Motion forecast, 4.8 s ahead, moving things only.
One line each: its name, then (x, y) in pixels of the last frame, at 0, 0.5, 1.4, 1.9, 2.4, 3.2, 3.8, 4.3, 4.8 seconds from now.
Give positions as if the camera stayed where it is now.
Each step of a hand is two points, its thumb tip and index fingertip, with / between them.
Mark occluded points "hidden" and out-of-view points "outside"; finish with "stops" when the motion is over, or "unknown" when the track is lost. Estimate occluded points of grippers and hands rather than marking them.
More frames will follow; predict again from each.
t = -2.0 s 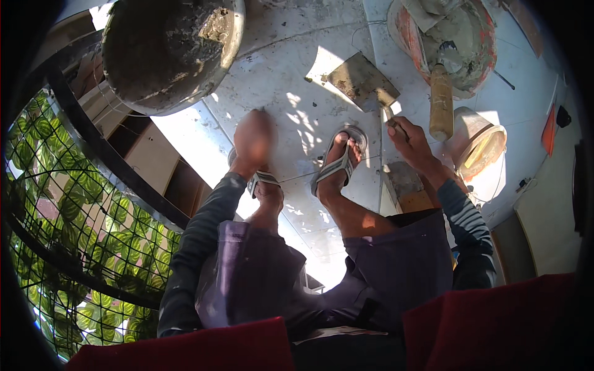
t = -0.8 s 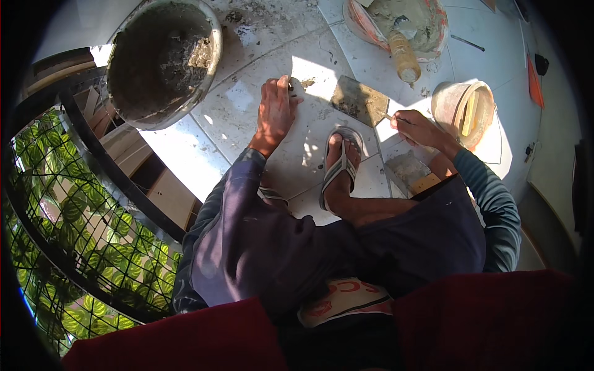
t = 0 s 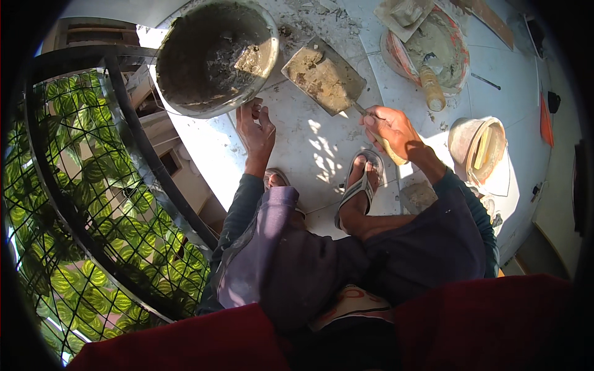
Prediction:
square-bladed trowel with wooden handle: (328, 80) (325, 62) (281, 39) outside (315, 72) (278, 7) outside outside (291, 19)
dark mortar-coated bucket: (216, 58) (216, 58) (158, 56) (205, 91) (190, 82) (193, 87) (194, 82) (188, 72) (191, 75)
left hand: (265, 109)/(260, 100) (178, 120)/(185, 111) (110, 162)/(101, 150) (167, 143)/(162, 145) (170, 150)/(169, 146) (176, 155)/(170, 148) (176, 146)/(172, 138) (159, 114)/(163, 115) (155, 124)/(158, 123)
right hand: (365, 120)/(363, 127) (359, 109)/(360, 110) (289, 51)/(293, 64) (294, 45)/(303, 51) (336, 88)/(334, 103) (284, 17)/(285, 30) outside/(274, 3) (283, 6)/(280, 20) (310, 35)/(306, 49)

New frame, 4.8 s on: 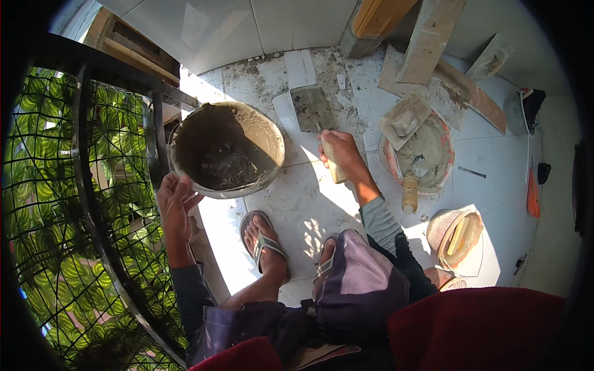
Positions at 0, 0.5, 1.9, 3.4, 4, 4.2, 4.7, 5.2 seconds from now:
square-bladed trowel with wooden handle: (313, 112) (352, 88) (329, 86) (346, 96) (351, 101) (350, 82) (350, 84) (337, 93)
right hand: (324, 131)/(319, 142) (347, 119)/(356, 111) (335, 96)/(328, 104) (349, 114)/(343, 123) (352, 111)/(347, 119) (351, 91)/(347, 97) (353, 101)/(348, 105) (336, 126)/(342, 125)

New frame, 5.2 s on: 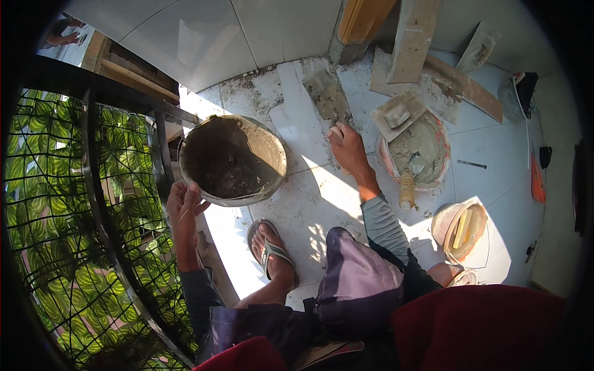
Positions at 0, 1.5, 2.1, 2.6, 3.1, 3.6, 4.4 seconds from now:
square-bladed trowel with wooden handle: (329, 100) (307, 114) (274, 85) (280, 85) (285, 115) (262, 167) (334, 105)
dark mortar-coated bucket: (233, 160) (227, 171) (232, 188) (235, 177) (244, 170) (232, 186) (232, 186)
left hand: (192, 181)/(194, 182) (196, 202)/(195, 200) (197, 227)/(199, 220) (205, 215)/(205, 208) (222, 212)/(216, 213) (236, 147)/(230, 136) (330, 182)/(323, 163)
right hand: (330, 132)/(336, 130) (319, 129)/(317, 136) (279, 93)/(277, 100) (290, 100)/(287, 105) (315, 144)/(308, 150) (299, 204)/(297, 211) (350, 167)/(350, 158)

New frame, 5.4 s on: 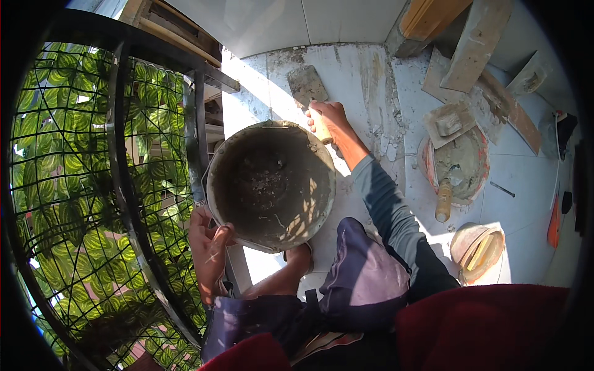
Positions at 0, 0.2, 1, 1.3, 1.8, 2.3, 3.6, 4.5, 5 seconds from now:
square-bladed trowel with wooden handle: (307, 88) (300, 69) (330, 63) (331, 133) (329, 152) (375, 132) (310, 120) (300, 71) (302, 68)
dark mortar-coated bucket: (271, 185) (276, 192) (306, 155) (308, 167) (308, 167) (308, 167) (275, 206) (269, 210) (269, 203)
left hand: (228, 221)/(216, 212) (236, 221)/(223, 213) (262, 182)/(250, 169) (279, 113)/(271, 98) (274, 122)/(273, 122) (234, 145)/(236, 147) (224, 246)/(213, 226) (241, 246)/(231, 230) (242, 238)/(232, 224)
right hand: (311, 103)/(310, 110) (300, 82)/(299, 91) (357, 98)/(346, 102) (371, 176)/(359, 174) (355, 207)/(354, 198) (386, 195)/(390, 181) (318, 142)/(316, 148) (299, 90)/(297, 96) (298, 80)/(297, 88)

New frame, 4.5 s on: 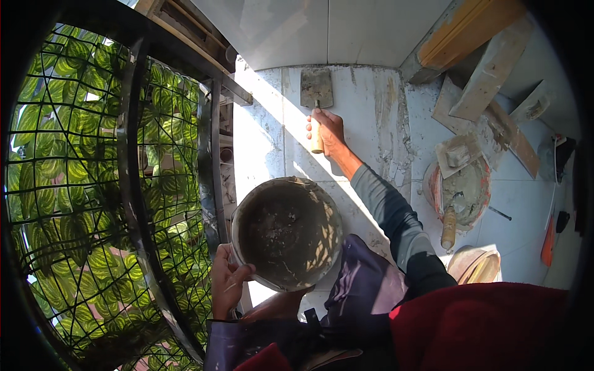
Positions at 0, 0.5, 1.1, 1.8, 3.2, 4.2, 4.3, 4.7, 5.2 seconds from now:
square-bladed trowel with wooden handle: (316, 91) (318, 87) (323, 135) (340, 87) (328, 133) (374, 176) (375, 177) (341, 187) (329, 167)
dark mortar-coated bucket: (287, 234) (287, 227) (283, 199) (281, 204) (288, 204) (312, 209) (313, 209) (348, 188) (333, 193)
left hand: (251, 266)/(240, 249) (252, 258)/(242, 242) (253, 235)/(247, 228) (254, 244)/(246, 234) (250, 231)/(243, 226) (258, 232)/(250, 221) (260, 230)/(251, 219) (298, 200)/(294, 182) (286, 198)/(281, 183)
right hand: (314, 110)/(311, 116) (313, 100)/(311, 107) (359, 172)/(352, 168) (333, 98)/(327, 104) (358, 181)/(351, 171) (376, 225)/(373, 222) (376, 229)/(375, 221) (350, 219)/(349, 214) (361, 210)/(366, 204)

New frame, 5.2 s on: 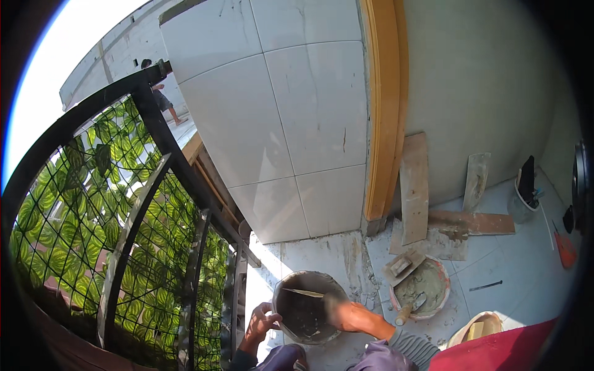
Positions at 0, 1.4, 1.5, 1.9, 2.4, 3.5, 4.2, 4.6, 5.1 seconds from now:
square-bladed trowel with wooden handle: (307, 293) outside outside (264, 16) (279, 3) (265, 6) (255, 13) (253, 12) outside
dark mortar-coated bucket: (310, 307) (250, 53) (246, 44) (238, 29) (237, 41) (220, 42) (220, 39) (215, 38) (196, 44)
left hand: (281, 315)/(278, 308) (199, 79)/(197, 94) (198, 68)/(196, 82) (197, 43)/(191, 50) (200, 48)/(197, 58) (192, 49)/(185, 58) (192, 48)/(185, 57) (192, 45)/(184, 55) (172, 53)/(167, 60)
right hand: (333, 318)/(338, 315) outside outside outside outside outside (287, 4)/(300, 6) outside/(302, 2) outside

